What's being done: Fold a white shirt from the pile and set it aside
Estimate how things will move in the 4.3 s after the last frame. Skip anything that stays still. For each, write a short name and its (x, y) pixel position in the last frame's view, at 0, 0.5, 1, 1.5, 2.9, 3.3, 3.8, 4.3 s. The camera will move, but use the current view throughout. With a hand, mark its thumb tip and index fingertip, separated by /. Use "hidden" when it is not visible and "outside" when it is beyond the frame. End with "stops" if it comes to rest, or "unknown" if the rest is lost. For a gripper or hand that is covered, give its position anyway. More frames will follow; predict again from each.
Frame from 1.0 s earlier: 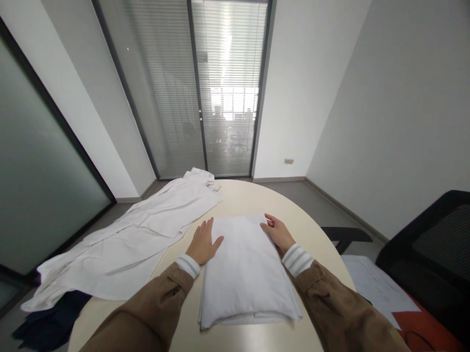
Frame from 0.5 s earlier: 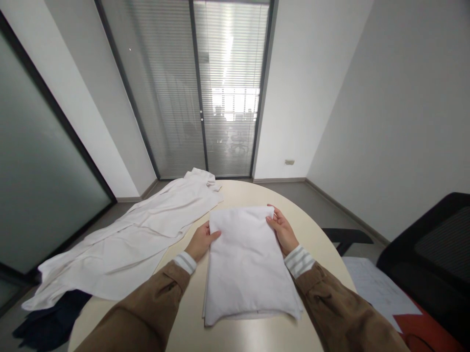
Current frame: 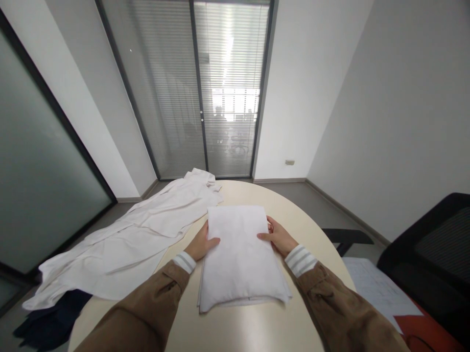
folded white shirt: (241, 257) (245, 257) (245, 252) (242, 254) (244, 248) (244, 241) (242, 235) (243, 237)
left hand: (221, 237)/(219, 217) (218, 247)/(219, 215) (221, 238)/(223, 233) (217, 228)/(219, 223) (231, 261)/(237, 242) (231, 257)/(237, 246) (223, 247)/(233, 233) (223, 255)/(236, 243)
right hand: (258, 237)/(257, 218) (261, 241)/(254, 227) (262, 239)/(257, 226) (262, 238)/(257, 226) (262, 235)/(257, 230) (269, 226)/(260, 220) (260, 257)/(249, 232) (269, 256)/(255, 235)

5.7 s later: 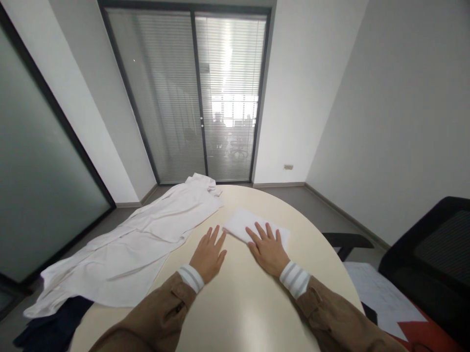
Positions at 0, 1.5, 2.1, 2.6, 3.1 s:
folded white shirt: (256, 229) (287, 214) stops
unfolded white collared shirt: (135, 245) (135, 245) (137, 246) (141, 256) (142, 251)
left hand: (223, 250)/(226, 232) (179, 229)/(179, 228) (203, 226)/(204, 224) (226, 247)/(227, 243) (185, 232)/(176, 209)
right hand: (251, 243)/(247, 228) (270, 215)/(274, 206) (267, 217)/(269, 207) (236, 234)/(226, 228) (235, 230)/(227, 227)

